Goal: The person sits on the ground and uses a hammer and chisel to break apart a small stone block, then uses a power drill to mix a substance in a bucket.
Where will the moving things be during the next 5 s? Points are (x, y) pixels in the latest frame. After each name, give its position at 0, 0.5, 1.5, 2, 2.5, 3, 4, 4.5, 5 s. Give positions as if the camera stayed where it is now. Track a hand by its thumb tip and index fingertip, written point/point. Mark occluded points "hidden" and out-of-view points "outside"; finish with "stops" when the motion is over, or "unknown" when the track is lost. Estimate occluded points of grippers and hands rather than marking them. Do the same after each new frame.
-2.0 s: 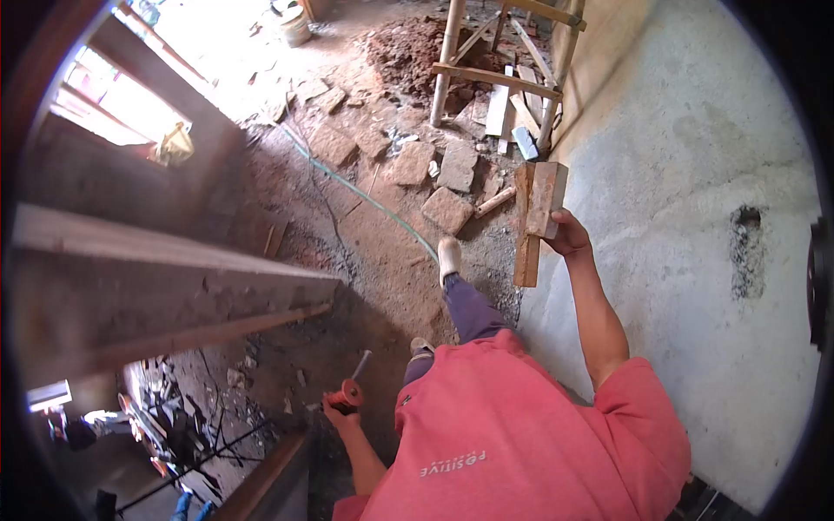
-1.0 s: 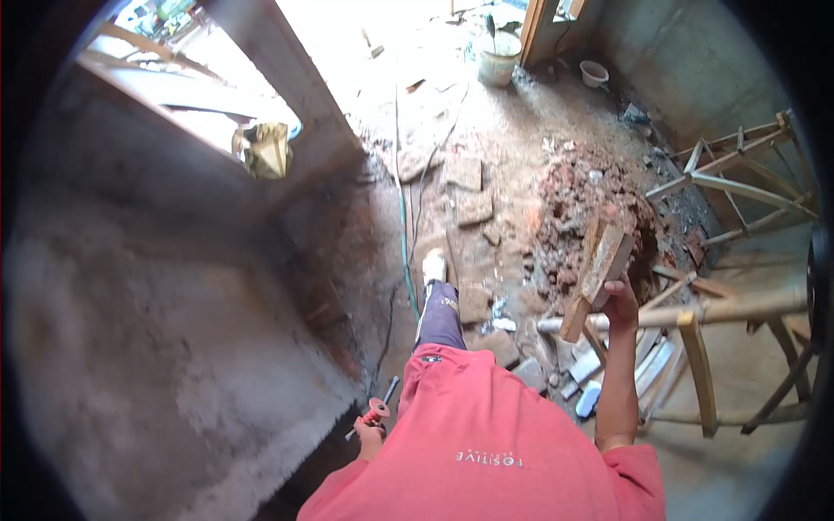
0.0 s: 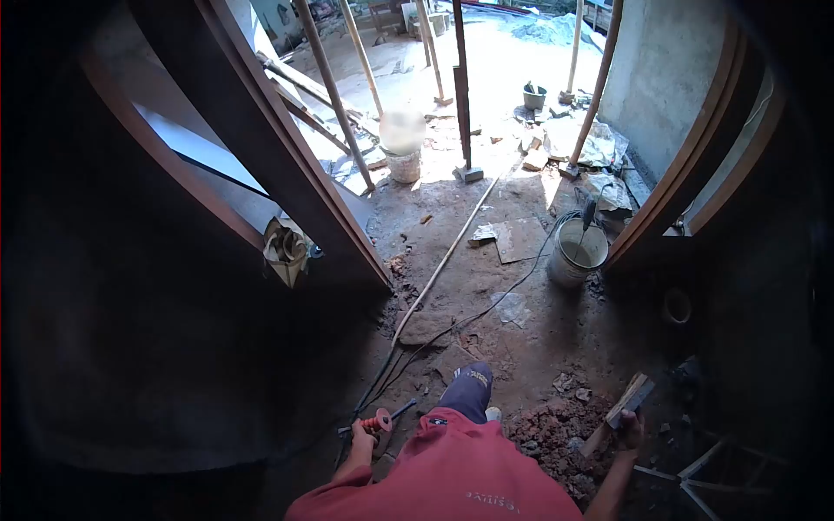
chisel with red handle and guard: (370, 423) (404, 381) (442, 379) (412, 324) (443, 297) (472, 294) (495, 315) (496, 324) (487, 318)
claw hammer with wooden handle and blue grip: (400, 412) (437, 370) (463, 360) (441, 330) (462, 308) (484, 303) (491, 314) (495, 338) (501, 343)
dark metal hammer head without handle: hidden hidden (449, 392) (412, 334) (436, 289) (464, 286) (488, 305) (495, 318) (480, 319)
flat brown wooden plank: (607, 427) (629, 344) (633, 277) (571, 290) (530, 316) (520, 317) stops
small whitish block: (629, 401) (645, 316) (635, 252) (571, 279) (518, 315) (511, 312) stops
left hand: (357, 414)/(360, 420) (389, 368)/(395, 379) (423, 373)/(433, 376) (404, 309)/(409, 315) (443, 286)/(444, 292) (473, 285)/(474, 290) (501, 308)/(497, 314) (502, 318)/(499, 325) (488, 308)/(490, 314)
right hand: (629, 407)/(632, 396) (647, 325)/(642, 320) (634, 257)/(630, 255) (566, 282)/(573, 283) (513, 319)/(526, 317) (514, 324)/(525, 320) (501, 323)/(499, 328) (494, 325)/(496, 325) (501, 342)/(505, 345)

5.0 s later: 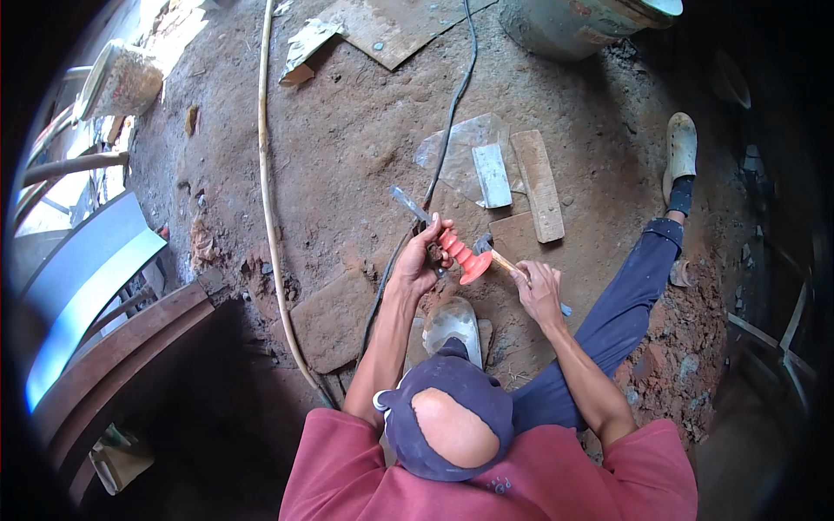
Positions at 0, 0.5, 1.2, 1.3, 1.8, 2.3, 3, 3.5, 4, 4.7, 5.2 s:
chisel with red handle and guard: (448, 240) (512, 231) (585, 226) (584, 220) (560, 190) (538, 164) (449, 131) (447, 139) (465, 163) (479, 167) (512, 170)
dark metal hammer head without handle: (433, 254) (467, 234) (526, 174) (525, 175) (521, 174) (515, 171) (507, 167) (511, 173) (517, 172) stops
left hand: (433, 210)/(450, 221) (483, 233)/(483, 213) (516, 182)/(514, 161) (513, 185)/(511, 164) (519, 190)/(501, 149) (536, 175)/(544, 151) (486, 131)/(482, 129) (476, 142)/(467, 143) (487, 168)/(474, 178) (501, 181)/(484, 172) (508, 172)/(503, 167)
right hand: (513, 268)/(522, 263) (535, 257)/(518, 238) (602, 254)/(595, 234) (601, 246)/(598, 226) (573, 211)/(586, 187) (569, 143)/(580, 128) (518, 166)/(510, 148) (527, 173)/(515, 159) (525, 180)/(521, 153) (518, 190)/(542, 137) (529, 185)/(557, 160)

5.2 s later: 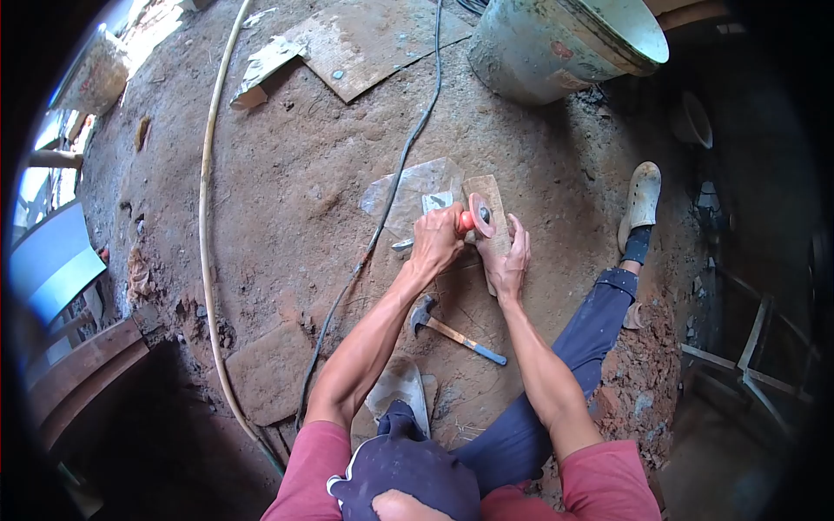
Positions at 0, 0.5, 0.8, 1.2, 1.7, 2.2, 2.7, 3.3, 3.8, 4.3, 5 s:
chisel with red handle and guard: (465, 221) (429, 191) (458, 206) (463, 212) (421, 172) (489, 179) (506, 197) (487, 192) (478, 188) (433, 168) (401, 194)
claw hammer with wooden handle and blue grip: (456, 336) (456, 336) (456, 336) (456, 336) (456, 336) (457, 337) (463, 344) (542, 346) (569, 321) (526, 266) (513, 286)
dark metal hammer head without handle: (472, 223) (472, 223) (491, 207) (482, 224) (480, 228) (480, 228) (480, 228) (480, 228) (480, 228) (480, 228) (475, 217)
flat brown wooden plank: (491, 234) (474, 196) (485, 197) (485, 194) (477, 249) stops
left hand: (460, 223)/(455, 218) (444, 200)/(434, 191) (468, 216)/(461, 202) (471, 231)/(463, 208) (446, 177)/(439, 169) (505, 193)/(503, 175) (514, 217)/(517, 202) (518, 218)/(503, 203) (506, 199)/(489, 192) (460, 167)/(452, 164) (427, 188)/(424, 190)
right hand: (481, 237)/(513, 211) (467, 219)/(490, 193) (471, 231)/(505, 196) (483, 234)/(487, 206) (485, 265)/(500, 251) (450, 342)/(461, 326) (463, 348)/(472, 344) (541, 358)/(535, 353) (570, 329)/(552, 318) (524, 263)/(524, 271) (472, 219)/(479, 209)

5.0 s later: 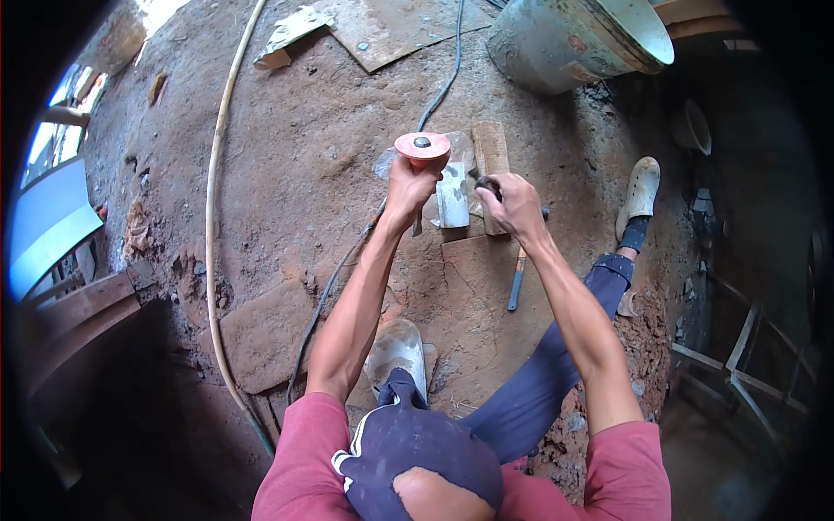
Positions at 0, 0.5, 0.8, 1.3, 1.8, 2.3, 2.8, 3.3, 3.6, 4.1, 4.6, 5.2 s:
chisel with red handle and guard: (421, 155) (404, 153) (410, 153) (480, 128) (528, 157) (531, 163) (535, 174) stops
claw hammer with wooden handle and blue grip: (523, 255) (523, 255) (523, 255) (539, 234) (540, 244) (537, 245) (649, 256) (681, 284) (751, 311) (663, 265) (635, 248) (759, 382)
left hand: (447, 151)/(443, 154) (431, 137)/(429, 152) (439, 143)/(434, 155) (515, 129)/(505, 137) (545, 167)/(535, 167) (542, 173)/(540, 168) (557, 194)/(544, 178) (555, 190)/(541, 176) (549, 191)/(540, 175) (546, 192)/(541, 172) (551, 189)/(546, 169) (539, 192)/(539, 174)
right hand: (485, 187)/(491, 179) (479, 174)/(478, 187) (480, 180)/(486, 193) (533, 214)/(530, 224) (522, 256)/(532, 262) (522, 259)/(530, 259) (628, 274)/(592, 272) (639, 294)/(603, 282) (715, 296)/(667, 294) (617, 279)/(602, 291) (616, 258)/(599, 280) (723, 351)/(679, 329)

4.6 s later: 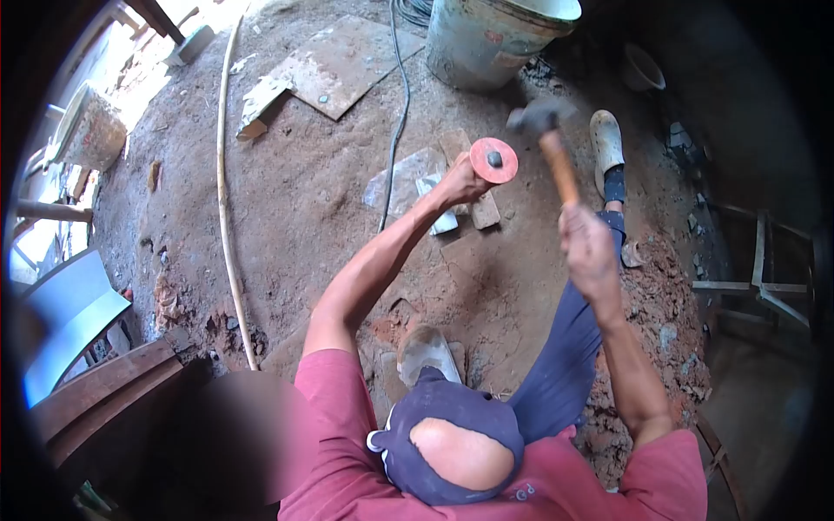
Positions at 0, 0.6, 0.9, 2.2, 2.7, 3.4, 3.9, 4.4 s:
chisel with red handle and guard: (491, 163) (491, 162) (491, 162) (486, 161) (404, 137) (353, 166) (341, 253) (410, 256)
claw hammer with wooden handle and blue grip: (563, 176) (715, 221) (765, 252) (541, 206) (543, 207) (527, 226) (523, 242) (523, 242)
dark metal hammer head without handle: (466, 184) (466, 184) (466, 184) (466, 184) (466, 184) (466, 184) (431, 247) (445, 224)
left hand: (511, 169)/(503, 153) (503, 174)/(499, 159) (505, 177)/(499, 161) (502, 179)/(496, 161) (435, 124)/(428, 139) (373, 139)/(366, 156) (343, 219)/(346, 235) (438, 241)/(436, 234)
right hand: (572, 199)/(568, 225) (687, 228)/(638, 229) (690, 205)/(665, 221) (589, 221)/(582, 243) (547, 235)/(531, 258) (527, 235)/(532, 246) (432, 236)/(436, 247) (452, 236)/(457, 225)

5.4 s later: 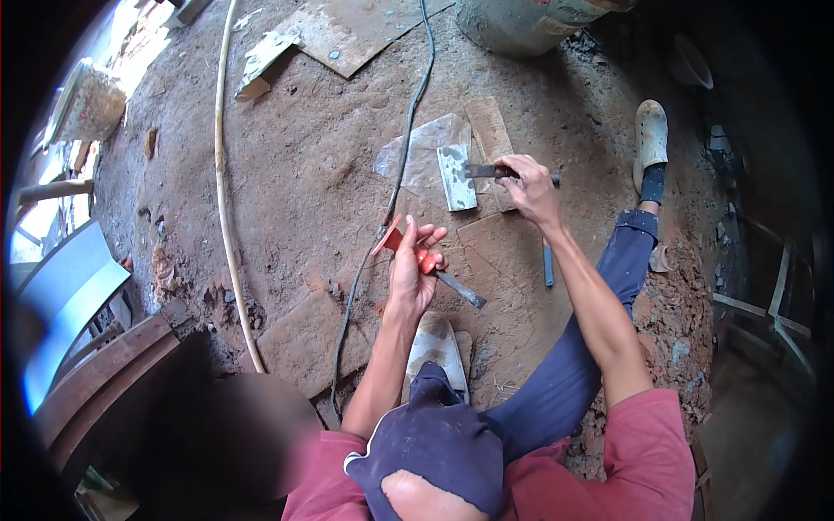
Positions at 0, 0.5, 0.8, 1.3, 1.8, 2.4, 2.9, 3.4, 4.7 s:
chisel with red handle and guard: (424, 262) (420, 163) (472, 117) (500, 123) (503, 123) (512, 121) (515, 144) (452, 107) (473, 133)
dark metal hammer head without handle: (490, 171) (485, 168) (495, 168) (515, 167) (517, 168) (521, 169) (507, 171) (492, 173) (494, 172)
left hand: (407, 214)/(430, 226) (437, 133)/(441, 155) (505, 102)/(492, 125) (528, 125)/(521, 133) (528, 121)/(516, 131) (536, 125)/(525, 126) (538, 145)/(527, 146) (486, 89)/(478, 111) (506, 126)/(488, 144)
right hand: (503, 176)/(499, 158) (493, 172)/(486, 153) (498, 172)/(493, 154) (497, 172)/(495, 155) (499, 169)/(495, 154) (501, 170)/(497, 157) (520, 199)/(534, 176) (491, 178)/(495, 170) (494, 173)/(486, 161)

